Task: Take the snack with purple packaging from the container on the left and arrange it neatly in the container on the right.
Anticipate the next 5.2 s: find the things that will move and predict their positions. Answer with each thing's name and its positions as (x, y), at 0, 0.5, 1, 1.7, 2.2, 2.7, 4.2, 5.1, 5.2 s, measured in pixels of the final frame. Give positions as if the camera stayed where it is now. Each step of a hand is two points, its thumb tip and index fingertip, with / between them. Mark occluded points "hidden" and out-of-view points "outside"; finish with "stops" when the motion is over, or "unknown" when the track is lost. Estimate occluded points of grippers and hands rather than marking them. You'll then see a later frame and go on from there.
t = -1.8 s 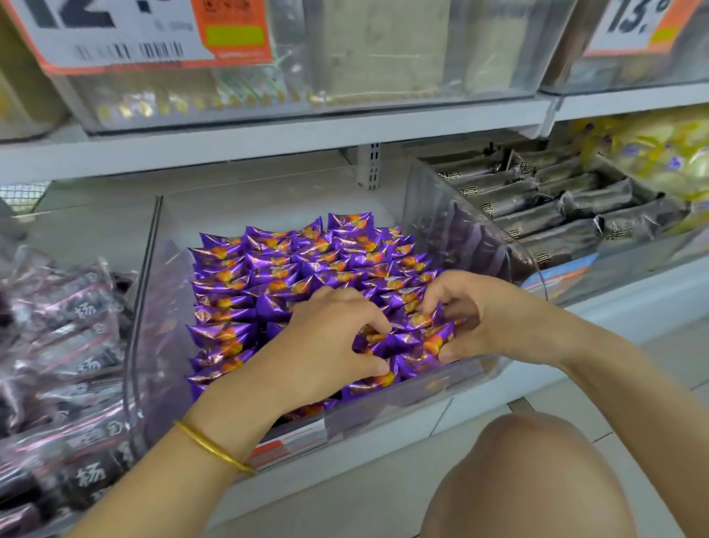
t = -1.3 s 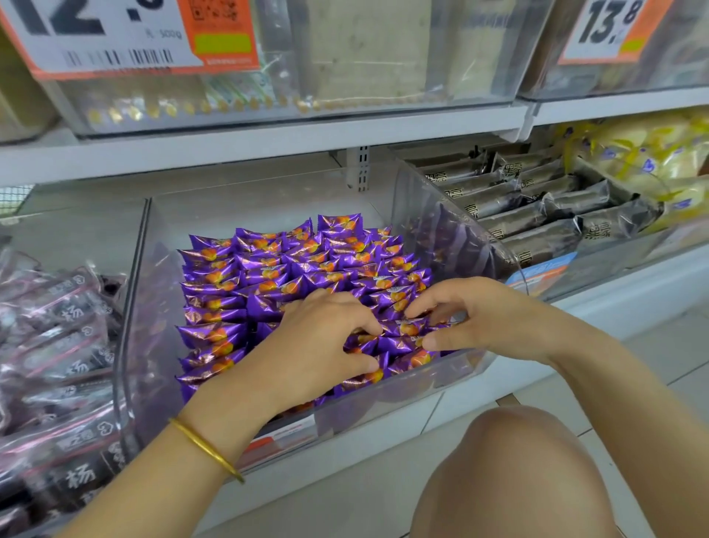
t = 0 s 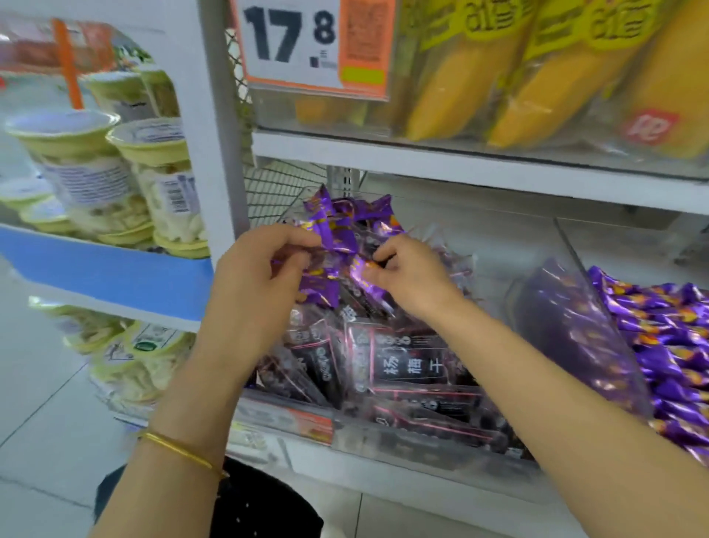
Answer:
bunch of purple snack packets: (327, 270) (287, 267) (257, 277) (259, 263) (258, 262) (327, 272) outside outside outside
purple snack packet: hidden (234, 364) (234, 364) (234, 362) (259, 340) (337, 274) outside hidden hidden
left hand: (297, 249)/(319, 238) (276, 252)/(273, 237) (240, 253)/(243, 254) (260, 255)/(242, 236) (258, 255)/(250, 236) (357, 282)/(333, 253) outside outside outside
right hand: (360, 265)/(373, 258) (334, 249)/(321, 240) (343, 293)/(357, 269) (236, 371)/(226, 335) (279, 333)/(279, 326) (366, 264)/(371, 279) outside outside outside

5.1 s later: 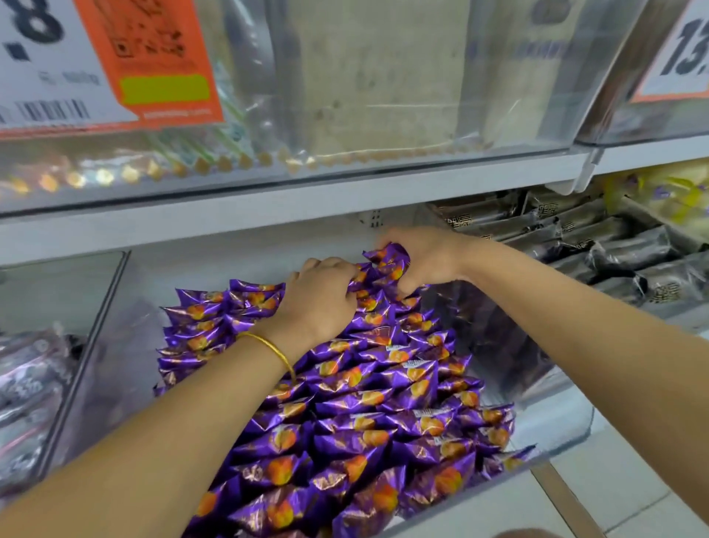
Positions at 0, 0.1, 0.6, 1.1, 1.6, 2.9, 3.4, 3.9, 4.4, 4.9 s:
left hand: (353, 286)/(359, 264) (352, 286)/(360, 264) (349, 289)/(359, 265) (351, 291)/(356, 266) (351, 293)/(356, 266) outside outside outside outside outside
right hand: (398, 297)/(373, 253) (402, 296)/(374, 253) (412, 292)/(397, 253) (433, 287)/(413, 264) (429, 290)/(410, 259) outside outside outside outside outside

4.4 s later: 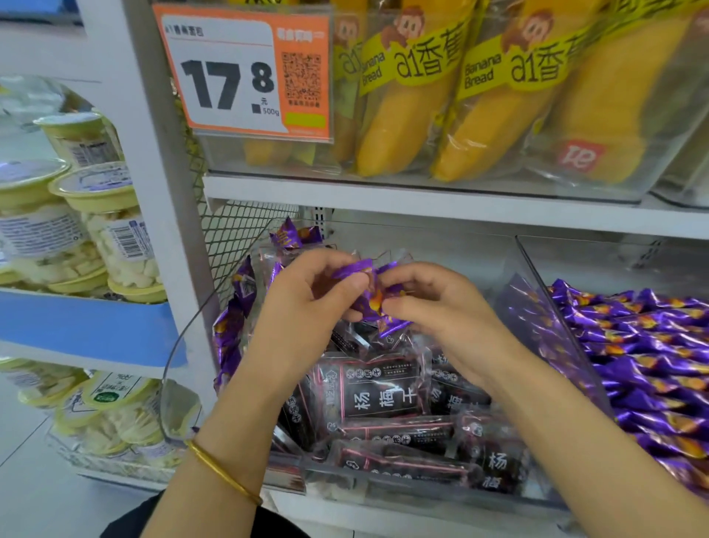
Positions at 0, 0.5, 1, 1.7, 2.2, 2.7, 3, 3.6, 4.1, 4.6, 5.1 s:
bunch of purple snack packets: (371, 291) (363, 309) (352, 302) (267, 287) (274, 286) (278, 288) (289, 285) (438, 325) (451, 317) (634, 293) outside
purple snack packet: (295, 235) (295, 235) (295, 235) (290, 232) (290, 234) (295, 226) (341, 231) (528, 343) (513, 348) (683, 355) outside
left hand: (361, 276)/(368, 267) (342, 279)/(335, 293) (358, 299)/(352, 282) (272, 277)/(264, 272) (275, 277)/(269, 269) (281, 275)/(273, 267) (292, 280)/(280, 253) (429, 313)/(435, 298) (470, 330)/(459, 289) (632, 306)/(593, 257) outside
right hand: (379, 310)/(371, 286) (422, 312)/(415, 269) (372, 305)/(366, 280) (278, 234)/(304, 225) (281, 238)/(296, 234) (299, 222)/(309, 214) (358, 226)/(356, 218) (535, 346)/(520, 317) (523, 344)/(515, 300) (679, 384)/outside outside

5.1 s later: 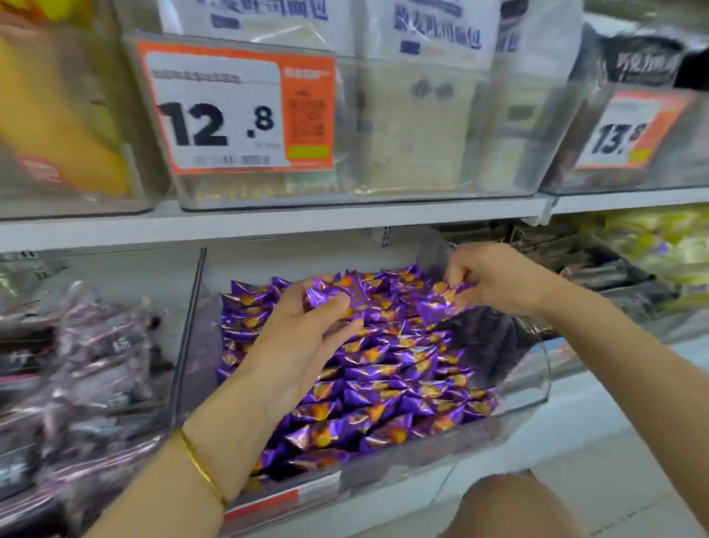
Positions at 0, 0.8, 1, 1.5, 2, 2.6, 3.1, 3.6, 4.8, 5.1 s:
bunch of purple snack packets: (336, 296) (353, 298) (357, 298) (396, 307) (427, 303) (432, 315) (435, 320) (442, 322) hidden hidden
purple snack packet: (441, 303) (434, 318) (425, 323) (434, 326) hidden hidden hidden hidden hidden hidden
left hand: (347, 299)/(342, 280) (353, 298)/(354, 279) (360, 301)/(358, 280) (401, 310)/(395, 288) (434, 318)/(418, 289) (412, 346)/(415, 343) (407, 344)/(402, 348) (412, 341)/(409, 341) outside outside
right hand: (458, 304)/(456, 289) (449, 294)/(443, 298) (447, 302)/(439, 302) (433, 281)/(427, 274) (428, 326)/(415, 292) (455, 330)/(436, 311) (462, 328)/(436, 299) (456, 332)/(438, 310) outside outside

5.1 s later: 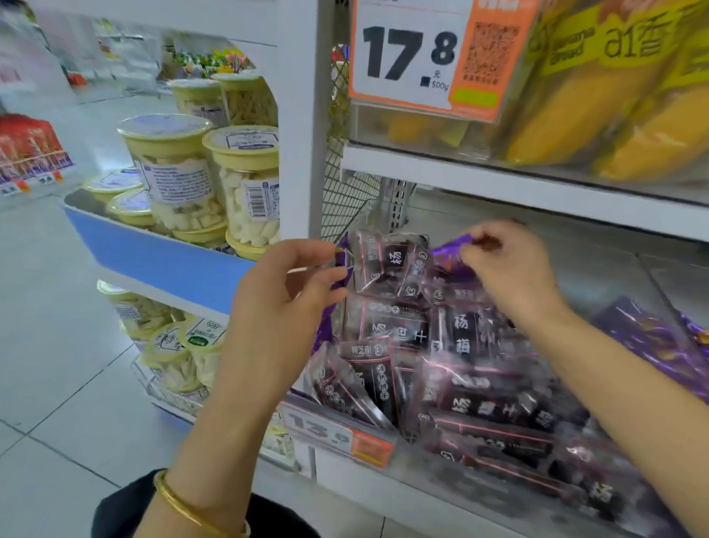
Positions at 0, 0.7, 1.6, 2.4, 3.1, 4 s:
purple snack packet: (452, 253) (265, 270) (326, 254) (551, 308) (583, 345) (611, 350)
purple snack packet: (336, 283) (329, 294) (371, 313) (657, 332) (701, 335) (670, 342)
left hand: (331, 268)/(340, 252) (266, 249)/(271, 250) (355, 274)/(326, 229) (576, 312)/(559, 285) (599, 348)/(578, 304) (637, 353)/(614, 319)
right hand: (457, 249)/(449, 248) (299, 321)/(320, 266) (381, 324)/(360, 273) (642, 351)/(664, 286) (656, 344)/(667, 299) (675, 358)/(623, 321)

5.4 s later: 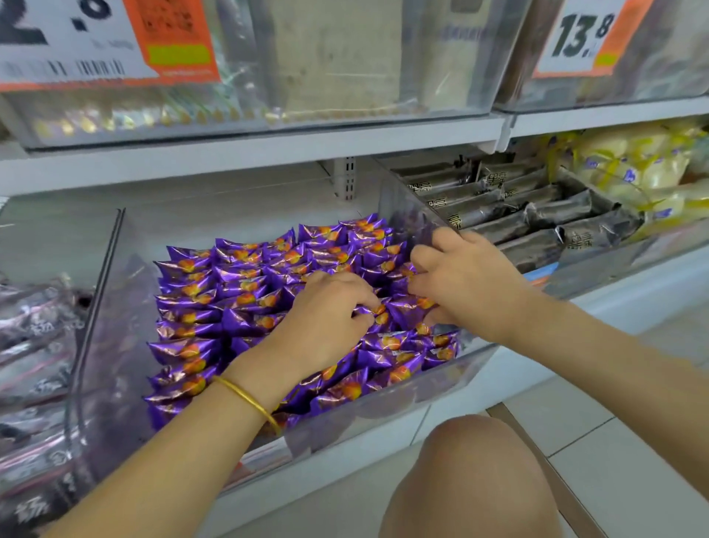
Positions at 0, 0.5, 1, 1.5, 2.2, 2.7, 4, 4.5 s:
purple snack packet: (405, 311) (406, 294) (419, 304) hidden hidden hidden hidden hidden
purple snack packet: (412, 313) (415, 317) (428, 321) hidden hidden hidden hidden hidden
left hand: (374, 304)/(387, 294) (378, 304)/(390, 292) (370, 302)/(379, 288) outside unknown
right hand: (451, 345)/(438, 307) (447, 328)/(425, 287) (443, 323)/(420, 288) (56, 360)/(33, 349) outside outside outside outside

